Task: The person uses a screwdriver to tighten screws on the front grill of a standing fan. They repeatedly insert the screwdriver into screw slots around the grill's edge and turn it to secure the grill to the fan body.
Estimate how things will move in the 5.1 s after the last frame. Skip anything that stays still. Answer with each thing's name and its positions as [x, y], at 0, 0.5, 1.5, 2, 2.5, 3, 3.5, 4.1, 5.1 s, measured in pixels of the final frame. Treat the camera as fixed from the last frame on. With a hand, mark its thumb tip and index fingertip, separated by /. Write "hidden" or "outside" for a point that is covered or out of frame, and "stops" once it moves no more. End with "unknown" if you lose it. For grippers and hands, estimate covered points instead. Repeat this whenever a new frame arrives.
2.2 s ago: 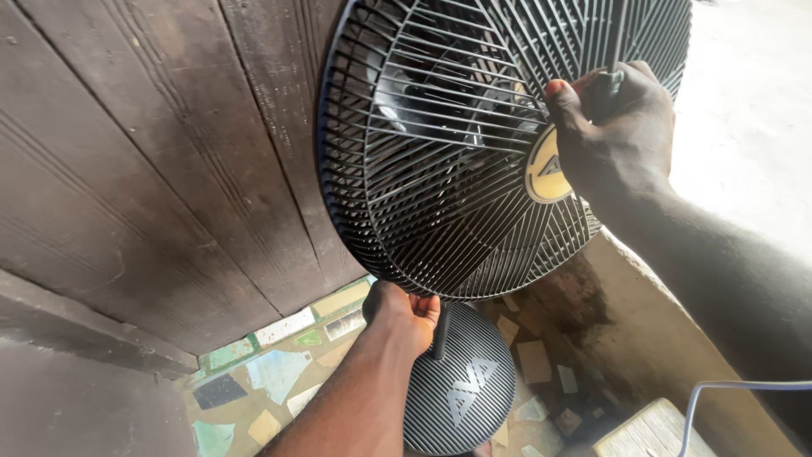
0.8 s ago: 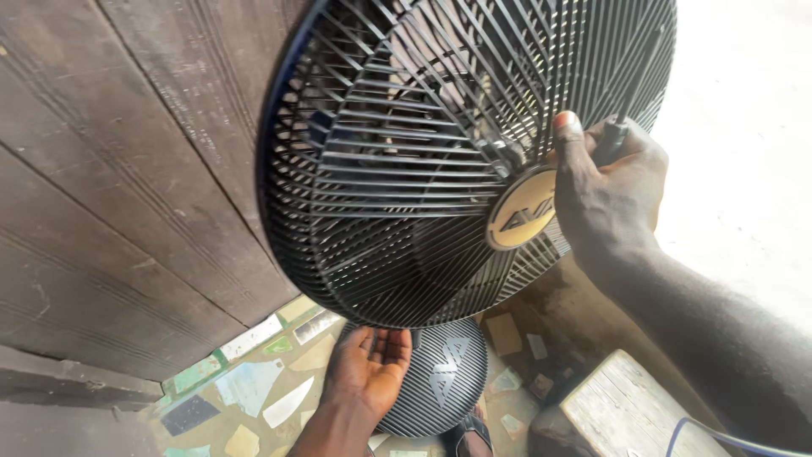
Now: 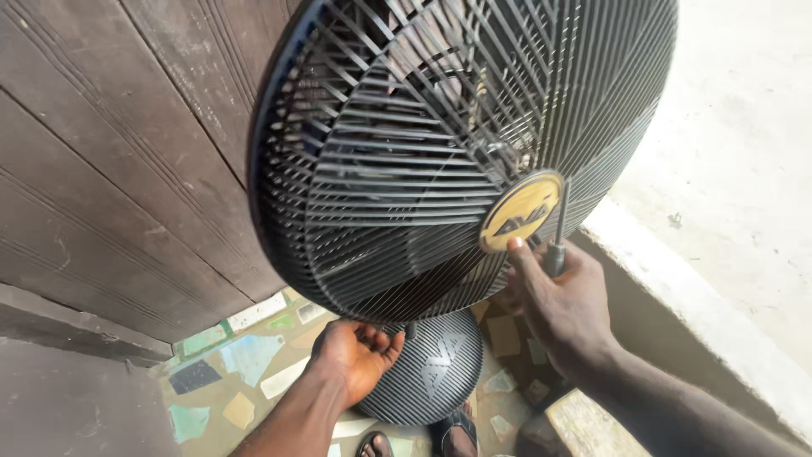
black-handled screwdriver: [556, 250] [503, 344] [436, 377] [427, 361] [419, 366] [417, 367] [414, 365] [412, 369] [413, 374]
black standing fan: [469, 184] [461, 190] [475, 215] stops
left hand: [367, 318]/[368, 326] [368, 319]/[377, 322] [379, 327]/[384, 334] [397, 325]/[405, 329] [392, 334]/[400, 338] [387, 332]/[398, 337] [383, 331]/[401, 334] [387, 324]/[397, 331] [383, 330]/[396, 333]
right hand: [516, 245]/[516, 277] [468, 349]/[482, 376] [434, 361]/[432, 392] [417, 360]/[425, 376] [409, 371]/[416, 389] [410, 372]/[417, 392] [405, 373]/[410, 386] [404, 373]/[418, 372] [410, 363]/[417, 367]

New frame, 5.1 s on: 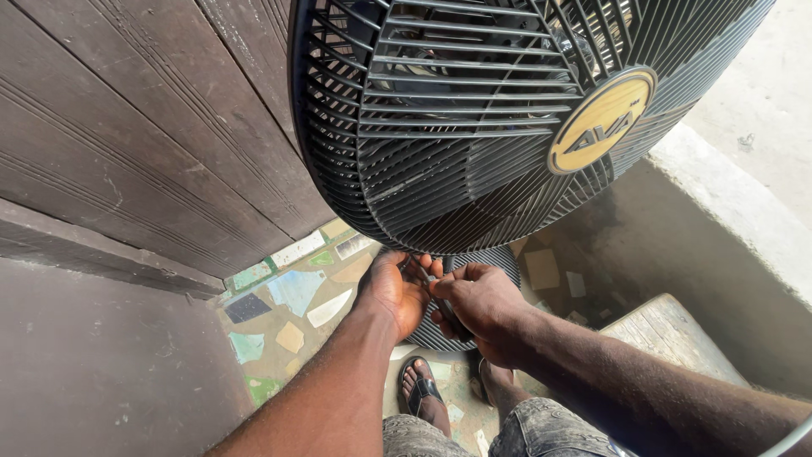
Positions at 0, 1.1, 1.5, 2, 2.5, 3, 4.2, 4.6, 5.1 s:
black-handled screwdriver: [436, 293] [440, 293] [441, 291] [439, 282] [434, 280] [437, 286] [452, 307] [458, 309] [449, 313]
right hand: [433, 283]/[440, 287] [442, 284]/[441, 294] [445, 279]/[442, 291] [431, 283]/[441, 287] [423, 288]/[444, 286] [428, 294]/[447, 288] [457, 309]/[464, 311] [464, 311]/[471, 313] [454, 307]/[460, 310]

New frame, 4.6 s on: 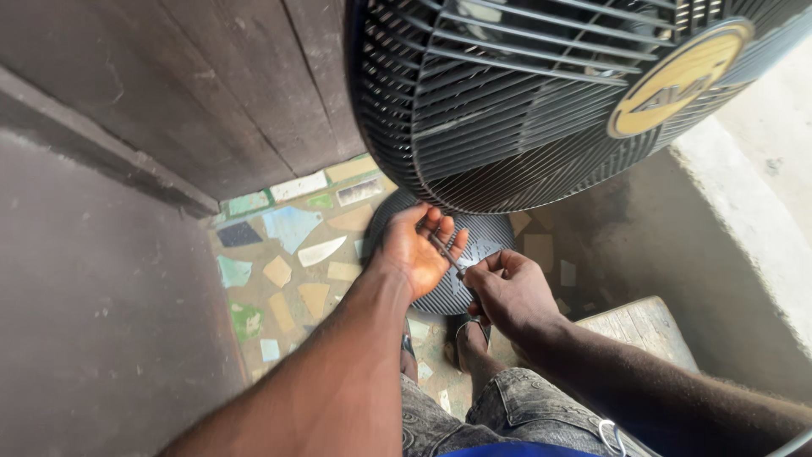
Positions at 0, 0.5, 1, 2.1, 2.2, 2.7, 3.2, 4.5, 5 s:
left hand: [425, 204]/[430, 211] [427, 209]/[442, 213] [429, 214]/[435, 219] [417, 211]/[422, 220] [422, 211]/[426, 225] [440, 214]/[448, 214] [429, 215]/[433, 213] [438, 206]/[451, 210] [436, 206]/[440, 210]

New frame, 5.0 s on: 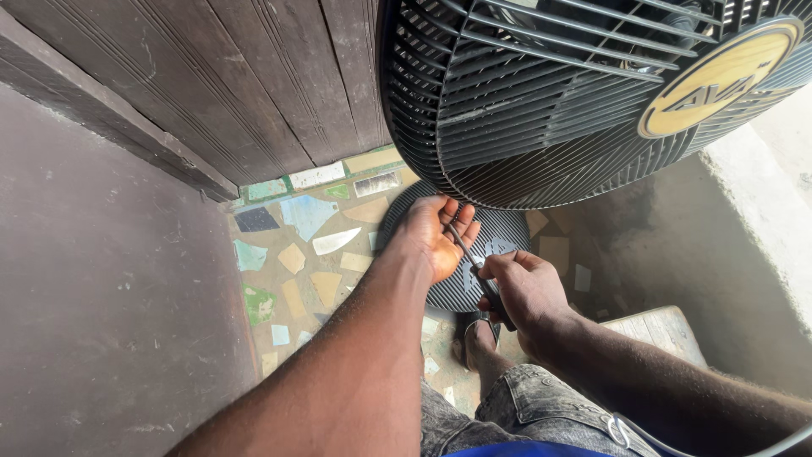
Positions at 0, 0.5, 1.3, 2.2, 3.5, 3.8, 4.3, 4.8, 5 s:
black-handled screwdriver: [478, 273] [479, 271] [481, 270] [494, 277] [672, 172] [671, 170] [619, 211] [589, 243] [586, 286]
black standing fan: [609, 71] [609, 71] [609, 71] [609, 71] [632, 51] [614, 63] [545, 122] [506, 127] [506, 127]
left hand: [448, 197]/[452, 201] [447, 195]/[464, 199] [443, 198]/[452, 202] [432, 210]/[446, 213] [425, 160]/[450, 172] [421, 158]/[446, 175] [369, 217]/[386, 214] [391, 241]/[396, 246] [449, 270]/[446, 272]
right hand: [491, 268]/[486, 271] [492, 267]/[488, 272] [493, 267]/[489, 272] [504, 274]/[501, 281] [693, 131]/[651, 146] [686, 132]/[641, 150] [619, 184]/[579, 189] [588, 212]/[550, 224] [564, 257]/[541, 266]

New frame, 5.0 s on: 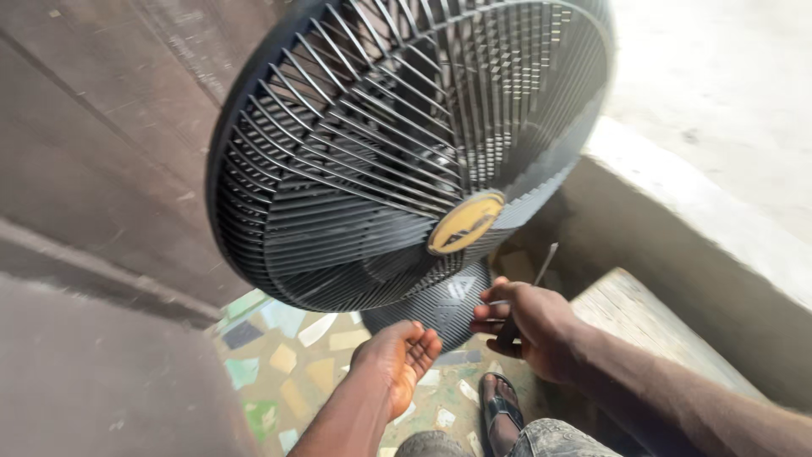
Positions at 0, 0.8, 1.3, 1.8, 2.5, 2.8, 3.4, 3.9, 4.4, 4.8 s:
black-handled screwdriver: [527, 301] outside outside outside outside outside outside outside outside outside
left hand: [418, 324]/[417, 327] outside outside outside outside outside outside outside outside outside
right hand: [500, 284]/[487, 296] outside outside outside outside outside outside outside outside outside

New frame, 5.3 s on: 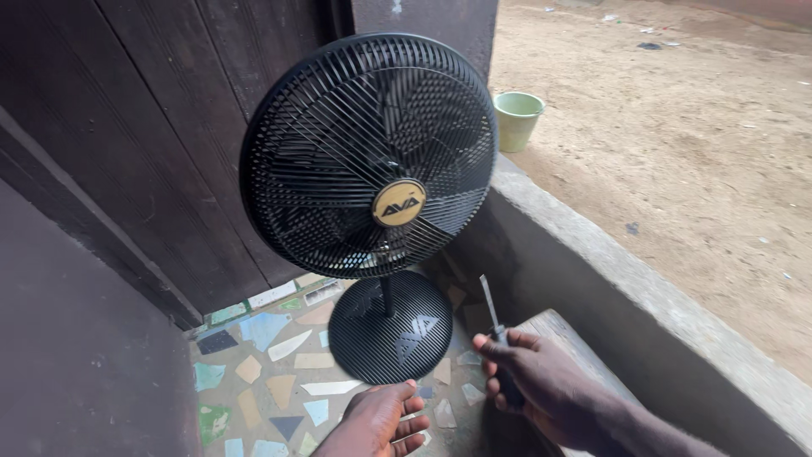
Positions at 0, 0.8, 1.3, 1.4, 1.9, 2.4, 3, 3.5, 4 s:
black-handled screwdriver: [500, 338] [432, 217] [433, 210] [432, 209] [432, 216] [431, 223] [417, 202] [419, 200] [414, 182]
black standing fan: [381, 190] [381, 190] [381, 190] [381, 190] [381, 190] [381, 190] [337, 186] [328, 181] [326, 155]
left hand: [409, 385]/[408, 396] [337, 266]/[346, 273] [342, 287]/[353, 294] [344, 282]/[355, 288] [361, 277]/[367, 279] [383, 246]/[379, 240] [384, 251]/[384, 246] [379, 256]/[380, 248] [379, 237]/[380, 231]
right hand: [476, 338]/[483, 354] [413, 223]/[419, 234] [409, 211]/[419, 227] [409, 210]/[416, 225] [417, 214]/[418, 229] [422, 228]/[423, 234] [406, 201]/[398, 206] [412, 205]/[408, 210] [405, 187]/[404, 193]

